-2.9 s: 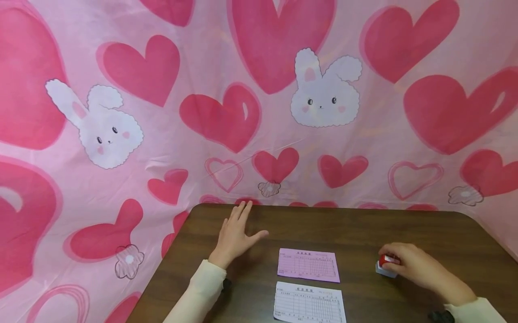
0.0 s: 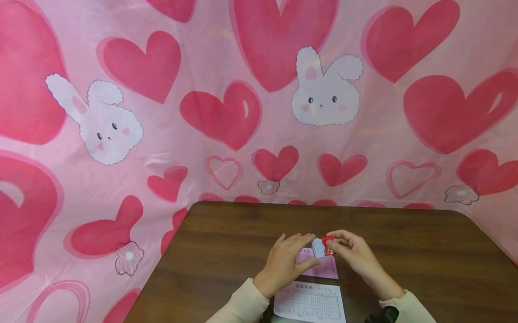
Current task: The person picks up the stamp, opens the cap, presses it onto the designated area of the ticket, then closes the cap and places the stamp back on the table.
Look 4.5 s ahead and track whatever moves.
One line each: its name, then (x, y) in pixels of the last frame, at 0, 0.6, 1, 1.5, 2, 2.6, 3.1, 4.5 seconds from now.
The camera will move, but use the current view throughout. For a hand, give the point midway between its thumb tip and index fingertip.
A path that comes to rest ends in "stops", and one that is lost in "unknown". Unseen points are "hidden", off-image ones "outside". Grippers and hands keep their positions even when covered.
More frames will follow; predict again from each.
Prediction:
red and white stamp: (325, 247) (324, 246) (324, 246) (334, 246) (337, 248) (337, 251) (336, 252) (326, 271)
white stamp cap: (314, 249) (311, 247) (306, 245) (283, 236) (263, 236) (252, 245) stops
left hand: (319, 252) (316, 252) (310, 248) (287, 237) (264, 239) (254, 251) (254, 251) outside
right hand: (329, 242) (329, 242) (330, 242) (340, 240) (343, 243) (341, 246) (341, 248) (327, 271)

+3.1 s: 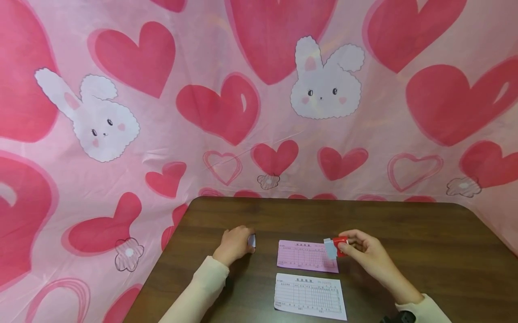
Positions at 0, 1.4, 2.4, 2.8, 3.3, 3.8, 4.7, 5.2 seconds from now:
red and white stamp: (336, 247) (326, 266) (333, 304) stops
left hand: (254, 246) (308, 320) outside stops
right hand: (341, 243) (326, 267) (326, 311) (327, 313) (330, 313) stops

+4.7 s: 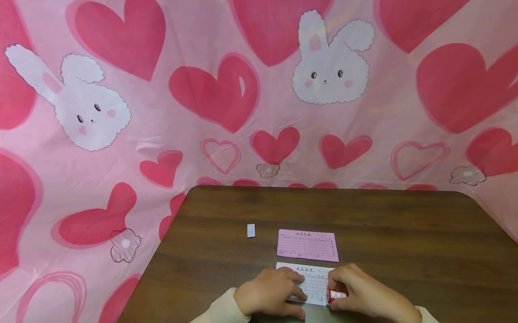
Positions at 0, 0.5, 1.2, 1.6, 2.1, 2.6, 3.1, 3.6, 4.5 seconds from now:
red and white stamp: (337, 295) (337, 295) (337, 290) (343, 274) (348, 268) (352, 263) (354, 261) stops
white paper ticket: (311, 284) (311, 284) (311, 284) (311, 284) (293, 280) (254, 267) (234, 260) stops
left hand: (307, 315) (307, 315) (307, 314) (306, 314) (287, 311) (251, 293) (232, 285) (269, 249) (311, 251)
right hand: (335, 307) (333, 305) (332, 299) (338, 281) (344, 272) (349, 266) (351, 265) (354, 262) (355, 262)

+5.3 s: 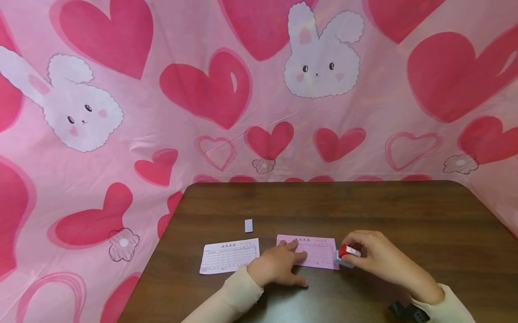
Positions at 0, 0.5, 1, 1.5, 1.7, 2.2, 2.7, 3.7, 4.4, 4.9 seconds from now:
red and white stamp: (347, 256) (341, 263) (335, 272) (334, 272) (334, 272) (335, 272) (334, 271) (334, 271) (335, 269) (342, 261)
pink paper ticket: (307, 252) (310, 261) (309, 264) stops
left hand: (309, 273) (312, 285) (313, 289) (313, 290) unknown
right hand: (344, 258) (337, 267) (329, 279) (329, 280) (329, 281) (329, 280) (330, 283) (330, 280) (329, 275) (337, 266)

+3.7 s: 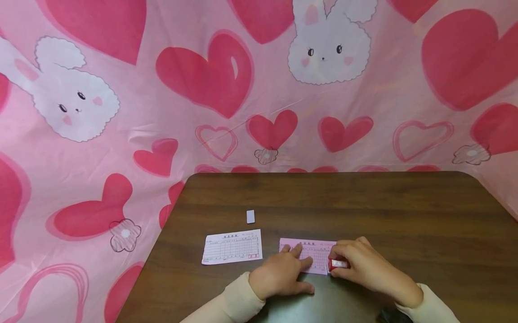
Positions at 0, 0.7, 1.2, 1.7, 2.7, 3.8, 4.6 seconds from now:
red and white stamp: (338, 265) (338, 262) (346, 255) (347, 256) (349, 254) (351, 247) (347, 228)
white stamp cap: (250, 216) (250, 216) (250, 216) (250, 216) hidden (254, 216) (278, 215)
pink paper ticket: (312, 256) (312, 256) (313, 260) (302, 275) (293, 290) stops
left hand: (315, 280) (315, 280) (314, 285) (301, 305) (265, 230) (256, 218) (280, 214)
right hand: (333, 273) (332, 269) (341, 260) (342, 262) (343, 260) (349, 249) (350, 227)

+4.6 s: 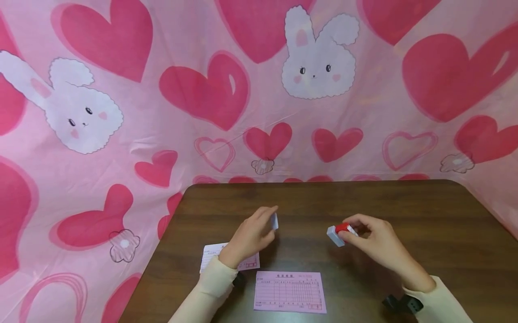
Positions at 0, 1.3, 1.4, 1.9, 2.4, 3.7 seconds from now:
red and white stamp: (341, 233) (325, 219) (324, 219) (322, 221) (320, 223) (344, 238)
white stamp cap: (274, 222) (305, 221) (305, 221) (307, 222) (309, 225) (337, 244)
left hand: (276, 221) (305, 223) (305, 223) (307, 224) (309, 227) (287, 225)
right hand: (343, 232) (330, 216) (329, 216) (326, 218) (324, 220) (348, 232)

